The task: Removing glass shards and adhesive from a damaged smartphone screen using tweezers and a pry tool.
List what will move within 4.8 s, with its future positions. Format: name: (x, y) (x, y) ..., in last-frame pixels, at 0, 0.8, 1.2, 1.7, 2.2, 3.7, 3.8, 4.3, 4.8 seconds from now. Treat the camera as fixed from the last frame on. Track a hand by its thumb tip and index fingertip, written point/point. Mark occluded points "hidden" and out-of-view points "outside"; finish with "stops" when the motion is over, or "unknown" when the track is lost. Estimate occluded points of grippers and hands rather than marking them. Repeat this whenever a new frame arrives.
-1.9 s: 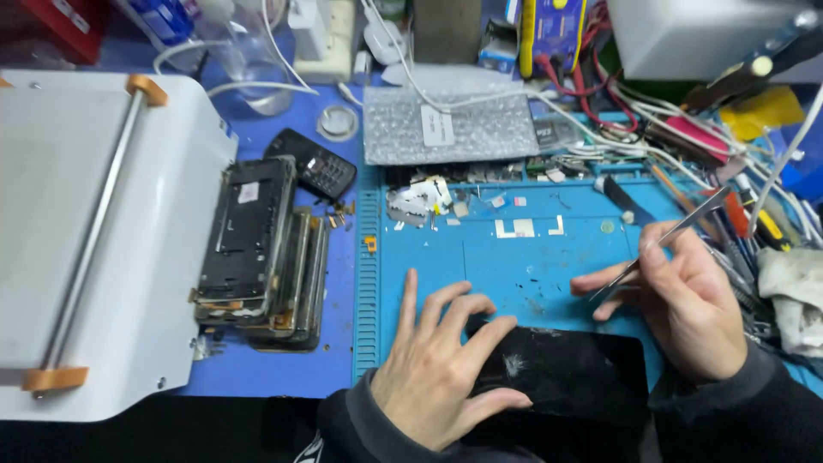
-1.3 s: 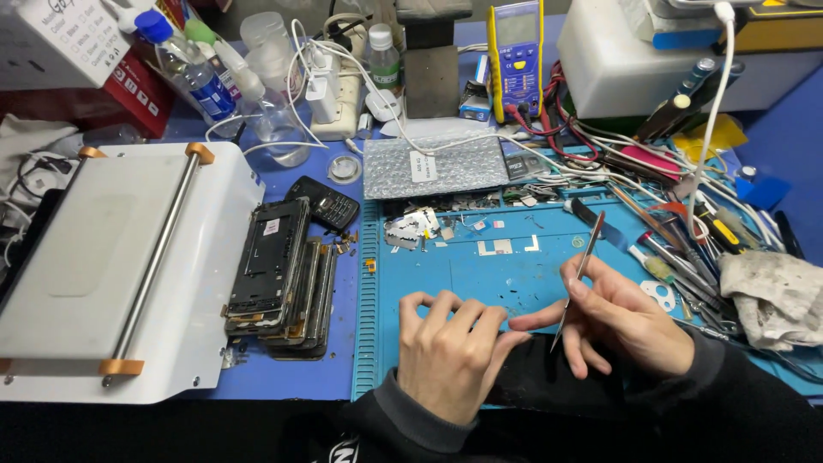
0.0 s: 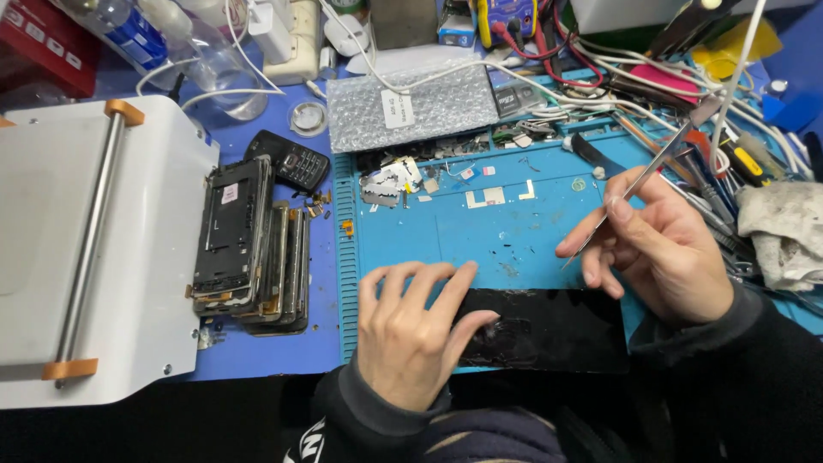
metal scalpel: (639, 183) (613, 219) (573, 231) (592, 239) (591, 249) (591, 248) (592, 250) (587, 251) (578, 254)
cracked black phone screen: (530, 329) (508, 325) (501, 315) (498, 316) (497, 317) (488, 321) stops
left hand: (484, 311)/(467, 270) (496, 376)/(464, 286) (488, 370)/(472, 281) (492, 372)/(469, 276) (493, 373)/(465, 283) (487, 374)/(463, 285) (486, 373)/(464, 287) (483, 375)/(455, 292) (482, 374)/(455, 295)
right hand: (628, 199)/(609, 202) (619, 212)/(613, 216) (562, 242)/(562, 220) (577, 249)/(576, 233) (575, 258)/(566, 248) (574, 257)/(574, 237) (574, 259)/(571, 245) (567, 258)/(565, 263) (565, 258)/(569, 240)

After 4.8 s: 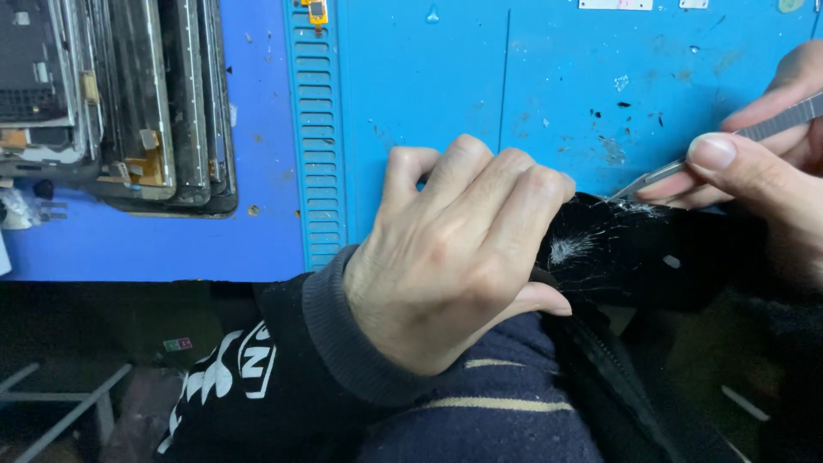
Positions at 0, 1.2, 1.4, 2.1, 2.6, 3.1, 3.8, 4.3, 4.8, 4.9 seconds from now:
metal scalpel: (746, 134) (744, 136) (740, 135) (738, 128) (748, 133) (739, 130) (740, 128) (728, 128) (807, 142) (805, 154)
cracked black phone screen: (602, 252) (602, 256) (599, 255) (598, 255) (598, 256) (599, 256) (598, 257) (601, 257) (627, 253) (639, 252)
left hand: (558, 321)/(562, 193) (562, 327)/(562, 198) (559, 329)/(575, 171) (555, 335)/(585, 119) (559, 331)/(574, 121) (560, 324)/(568, 184) (558, 323)/(569, 186) (565, 328)/(564, 186) (581, 321)/(583, 167) (588, 314)/(611, 160)
right hand: (717, 138)/(735, 103) (716, 135)/(730, 105) (704, 132)/(718, 103) (697, 126)/(724, 111) (706, 130)/(727, 110) (692, 125)/(724, 111) (692, 126)/(721, 114) (695, 116)/(726, 104) outside/(787, 165) (822, 162)/(787, 155)

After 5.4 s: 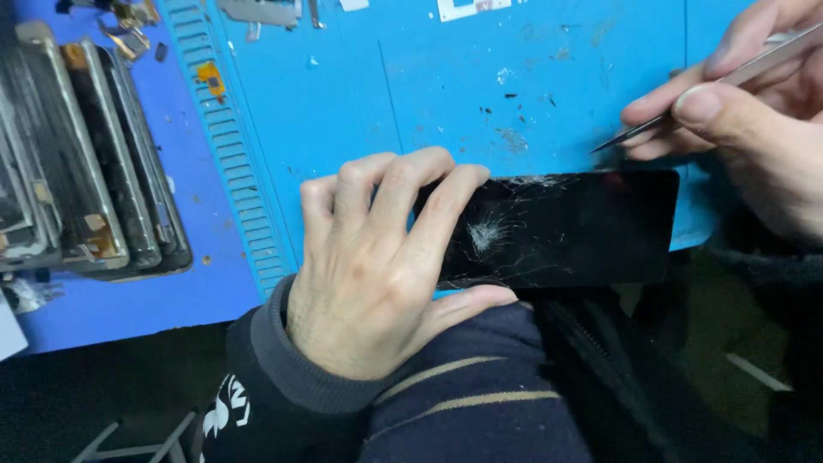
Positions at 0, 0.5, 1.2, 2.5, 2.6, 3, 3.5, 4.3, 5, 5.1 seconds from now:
metal scalpel: (736, 78) (647, 52) (615, 73) (619, 77) (612, 80) (615, 77) (615, 79) (618, 78) (624, 76) (626, 75)
cracked black phone screen: (538, 231) (537, 249) (547, 246) (536, 248) stops
left hand: (505, 309)/(475, 176) (500, 318)/(487, 187) (511, 305)/(494, 188) (506, 307)/(494, 188) (507, 306)/(492, 188) stops
right hand: (698, 88)/(713, 48) (610, 106)/(613, 66) (591, 105)/(597, 79) (592, 100)/(602, 85) (582, 107)/(591, 94) (584, 106)/(592, 93) (581, 112)/(592, 91) (585, 108)/(593, 84) (589, 108)/(600, 81) (592, 108)/(602, 80)

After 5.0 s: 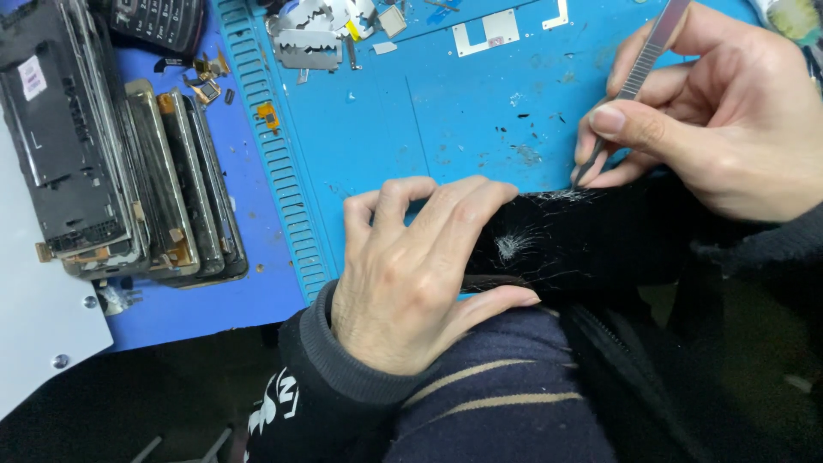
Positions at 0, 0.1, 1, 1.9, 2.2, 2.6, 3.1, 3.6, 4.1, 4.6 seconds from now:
metal scalpel: (635, 77) (637, 76) (659, 21) (633, 33) (631, 31) (650, 29) (636, 51) (625, 53) (620, 54) (620, 61)
cracked black phone screen: (556, 242) (555, 241) (556, 243) (555, 251) (554, 249) (546, 252) (543, 235) stops
left hand: (526, 302)/(505, 186) (526, 302)/(505, 186) (526, 302)/(504, 181) (531, 312)/(516, 195) (531, 310)/(519, 190) (524, 302)/(510, 188) (515, 290)/(503, 178) stops
right hand: (605, 110)/(612, 85) (607, 110)/(615, 83) (619, 100)/(616, 73) (599, 94)/(589, 70) (593, 96)/(590, 73) (612, 99)/(607, 70) (606, 91)/(610, 56) (597, 87)/(602, 61) (591, 89)/(598, 56) (593, 94)/(597, 67)

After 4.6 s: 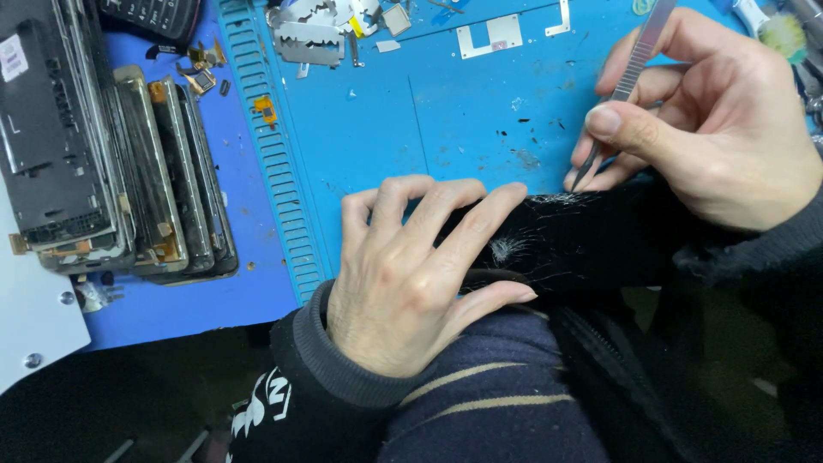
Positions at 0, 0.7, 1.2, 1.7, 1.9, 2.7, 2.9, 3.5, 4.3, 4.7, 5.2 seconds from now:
metal scalpel: (630, 76) (622, 86) (759, 69) (629, 161) (624, 152) (604, 107) (635, 98) (607, 99) (793, 13) (739, 73) (677, 84)
cracked black phone screen: (550, 244) (549, 249) (553, 255) (555, 253) (550, 250) (552, 257) (554, 256) (557, 258) (558, 259) (567, 255) (568, 239)
right hand: (602, 108)/(607, 81) (597, 120)/(600, 99) (710, 83)/(726, 52) (591, 190)/(584, 160) (595, 171)/(583, 150) (583, 130)/(570, 97) (613, 123)/(592, 79) (565, 133)/(581, 92) (755, 38)/(738, 17) (713, 74)/(749, 53) (657, 89)/(644, 115)

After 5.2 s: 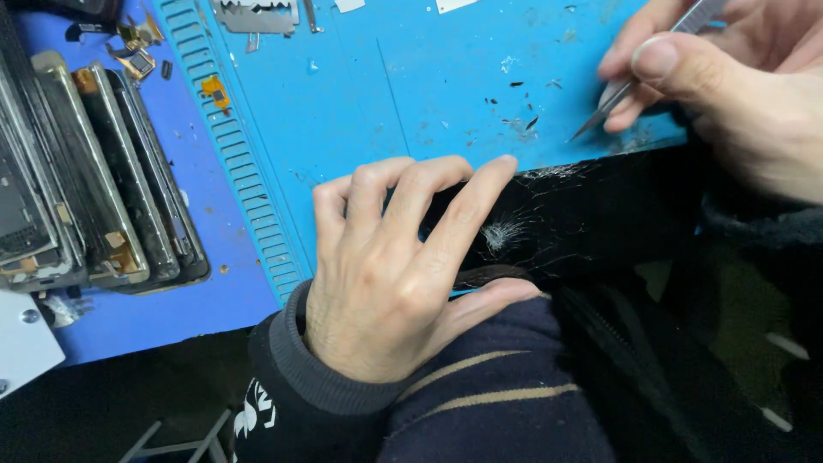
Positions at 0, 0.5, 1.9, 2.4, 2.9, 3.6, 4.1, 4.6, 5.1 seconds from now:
metal scalpel: (682, 30) (677, 27) (681, 56) (651, 50) (640, 58) (625, 68) (633, 62) (623, 66) outside
cracked black phone screen: (556, 223) (553, 227) (548, 224) (545, 224) (542, 224) (541, 227) (544, 231) (542, 255) (541, 193)
left hand: (526, 294)/(504, 161) (519, 295)/(496, 171) (514, 297)/(496, 171) (513, 299)/(498, 170) (512, 300)/(497, 172) (510, 304)/(498, 175) (515, 303)/(503, 179) (512, 315)/(500, 191) (520, 278)/(481, 119)
right hand: (658, 38)/(644, 70) (660, 34)/(640, 59) (660, 65)/(642, 44) (629, 63)/(619, 56) (613, 74)/(612, 67) (596, 86)/(616, 54) (603, 91)/(617, 64) (590, 124)/(591, 90) (590, 36)/(577, 14)

